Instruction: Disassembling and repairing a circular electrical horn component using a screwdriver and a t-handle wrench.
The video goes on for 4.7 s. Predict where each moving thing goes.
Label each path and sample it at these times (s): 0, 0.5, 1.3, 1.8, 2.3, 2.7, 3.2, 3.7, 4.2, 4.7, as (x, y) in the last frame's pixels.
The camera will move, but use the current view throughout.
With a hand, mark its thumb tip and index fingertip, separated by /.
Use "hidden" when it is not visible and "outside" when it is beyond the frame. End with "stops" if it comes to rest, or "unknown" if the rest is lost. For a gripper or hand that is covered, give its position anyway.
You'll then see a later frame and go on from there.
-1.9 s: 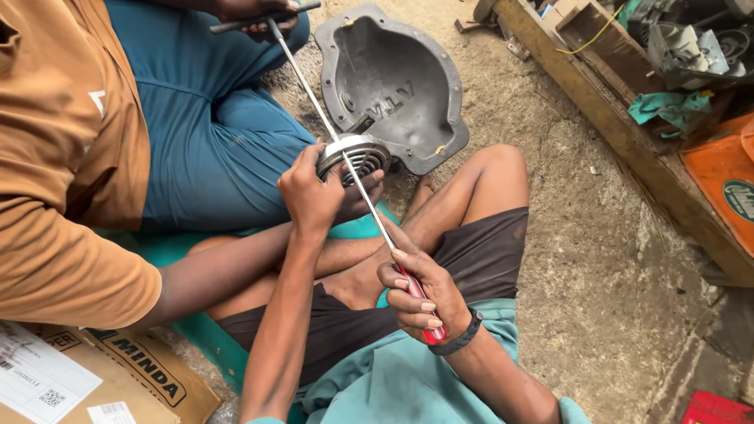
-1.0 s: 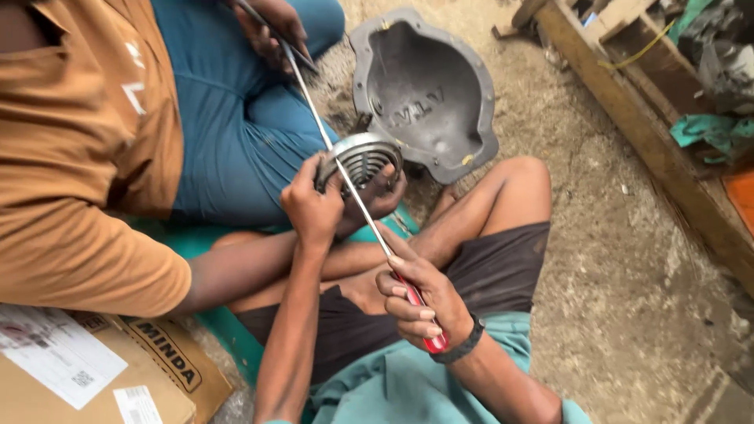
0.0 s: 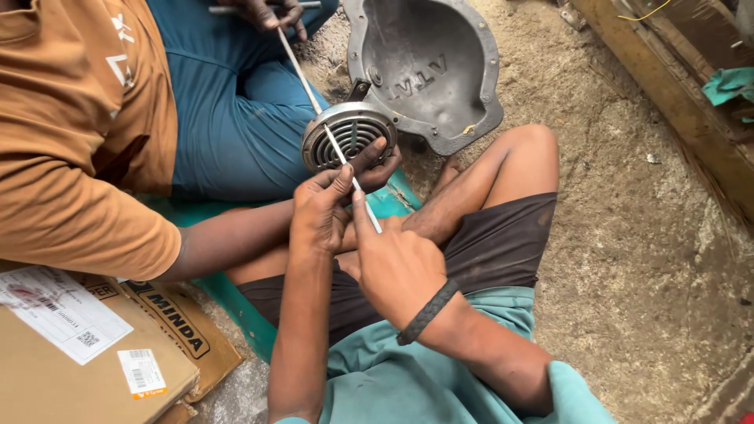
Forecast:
red-handled screwdriver: (372, 218) (355, 228) (354, 231) (360, 232) (365, 234) (355, 229) (347, 238) (366, 235) (362, 239) (349, 238)
left hand: (345, 169)/(352, 176) (336, 166)/(345, 166) (345, 179)/(352, 189) (324, 180)/(354, 183) (336, 181)/(349, 187) (302, 162)/(348, 169) (328, 167)/(339, 161) (337, 160)/(346, 169) (321, 176)/(347, 171) (313, 180)/(332, 163)
right hand: (344, 263)/(361, 190) (402, 254)/(366, 242) (349, 214)/(356, 227) (359, 204)/(350, 208) (361, 197)/(327, 213) (352, 197)/(342, 202) (353, 203)/(324, 209) (359, 204)/(354, 208) (359, 216)/(344, 215) (355, 205)/(327, 216)

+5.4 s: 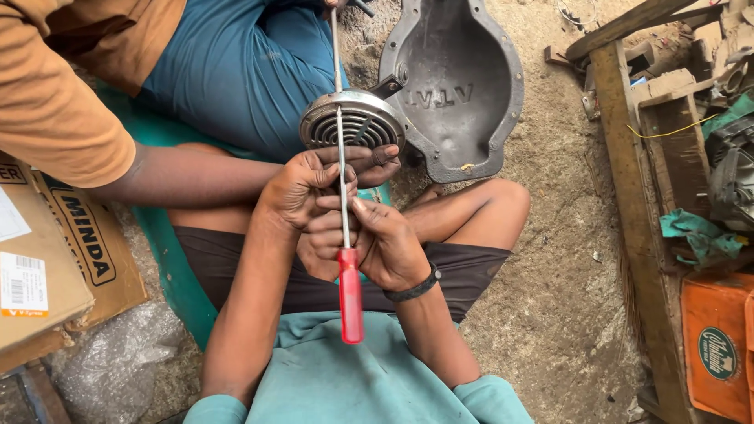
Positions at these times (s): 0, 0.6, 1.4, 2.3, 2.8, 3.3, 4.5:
red-handled screwdriver: (345, 231) (332, 230) (340, 234) (354, 271) (386, 253) (382, 239) (382, 235)
round metal horn with grille: (352, 125) (352, 125) (352, 125) (364, 120) (373, 124) (346, 128) (355, 125)
left hand: (337, 164)/(353, 161) (336, 164)/(356, 150) (338, 164)/(362, 149) (337, 138)/(318, 121) (341, 139)/(329, 113) (331, 129)/(330, 96) (354, 123)/(340, 95)
right hand: (359, 199)/(324, 200) (349, 199)/(313, 208) (346, 210)/(320, 208) (368, 343)/(363, 285) (390, 307)/(391, 259) (385, 290)/(386, 242) (383, 275)/(383, 221)

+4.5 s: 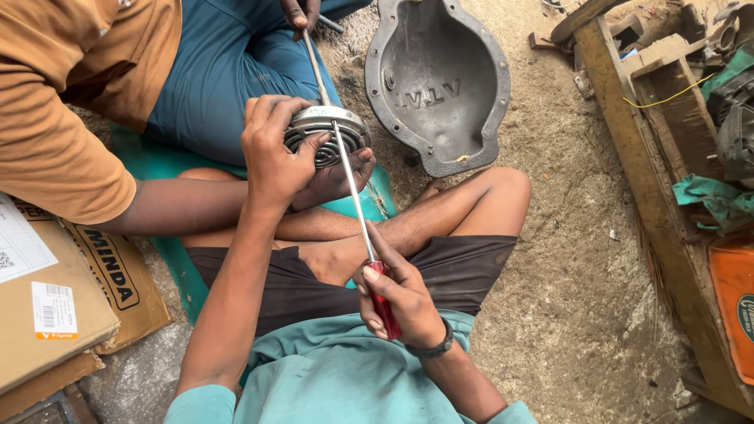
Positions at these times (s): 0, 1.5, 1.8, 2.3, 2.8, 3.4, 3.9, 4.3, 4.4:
red-handled screwdriver: (365, 236) (370, 238) (372, 238) (369, 238) (369, 235) (382, 238) stops
right hand: (370, 274)/(366, 222) (388, 255)/(370, 218) (391, 254)/(373, 217) (387, 253)/(367, 219) (388, 253)/(369, 217) (403, 252)/(380, 228) (397, 257)/(377, 223) stops

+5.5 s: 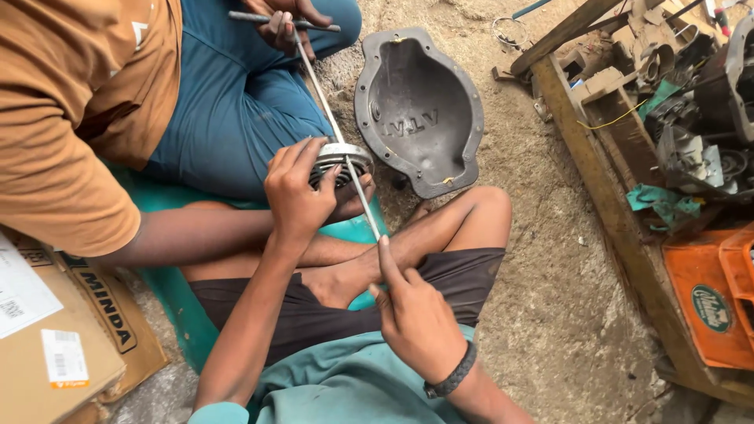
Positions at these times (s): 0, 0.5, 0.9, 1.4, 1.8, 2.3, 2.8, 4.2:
red-handled screwdriver: (381, 244) (377, 255) (352, 265) (347, 263) (337, 262) (343, 264) (339, 268) (401, 253)
round metal horn with grille: (338, 165) (323, 170) (323, 170) (323, 170) (323, 170) (323, 170) (323, 170) (341, 156)
left hand: (335, 169)/(322, 141) (358, 209)/(362, 219) (344, 215)/(350, 223) (334, 210)/(356, 211) (337, 196)/(341, 206) (329, 191)/(348, 204) (331, 191)/(344, 202) (336, 169)/(319, 139)
right hand: (376, 291)/(384, 236) (375, 301)/(374, 237) (393, 239)/(364, 247) (351, 237)/(337, 237) (350, 229)/(330, 236) (351, 236)/(335, 232) (350, 232)/(325, 239) (423, 267)/(388, 237)

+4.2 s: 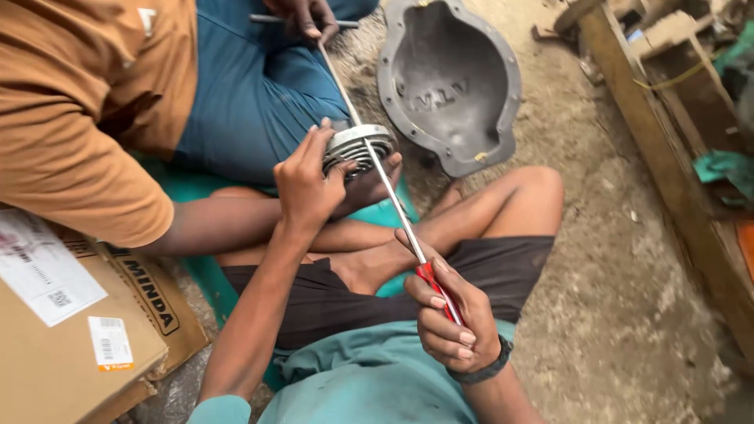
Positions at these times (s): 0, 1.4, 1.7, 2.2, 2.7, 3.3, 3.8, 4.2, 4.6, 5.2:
red-handled screwdriver: (417, 250) (353, 243) (361, 245) (372, 249) (381, 252) (365, 230) (381, 219) (377, 204) (382, 209) (375, 246)
round metal horn with grille: (357, 148) (346, 153) (346, 153) (346, 153) (346, 153) (346, 153) (346, 153) (346, 153) (346, 153) (329, 162)
left hand: (352, 163)/(332, 133) (362, 183)/(374, 203) (356, 171)/(392, 166) (364, 183)/(379, 199) (377, 187)/(374, 198) (362, 160)/(366, 173) (448, 306)/(450, 279) (351, 254)/(349, 213) (390, 250)/(379, 215) (362, 294)/(358, 265)
right hand: (440, 264)/(404, 233) (386, 235)/(352, 224) (377, 225)/(348, 220) (379, 219)/(365, 218) (376, 224)/(373, 229) (387, 222)/(355, 209) (381, 215)/(360, 199) (376, 199)/(363, 191) (394, 164)/(365, 162) (364, 149)/(364, 129)

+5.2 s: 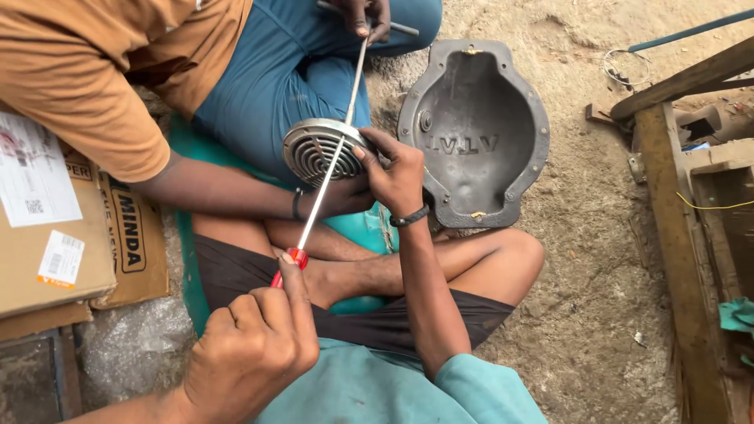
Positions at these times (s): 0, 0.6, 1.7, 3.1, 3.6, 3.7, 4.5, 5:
red-handled screwdriver: (303, 240) (283, 233) (299, 238) (297, 234) (284, 227) (288, 233) (283, 232) (304, 243)
left hand: (269, 282)/(276, 253) (266, 268)/(259, 260) (257, 326)/(272, 295) (260, 249)/(285, 269) (291, 224)/(279, 236) (296, 224)/(294, 239) (297, 208)/(302, 219) (312, 204)/(316, 221)
right hand: (358, 148)/(364, 128) (363, 149)/(369, 130) (326, 194)/(315, 190) (321, 206)/(310, 195) (306, 189)/(301, 183) (323, 182)/(299, 169) (336, 178)/(306, 173) (333, 184)/(324, 178)

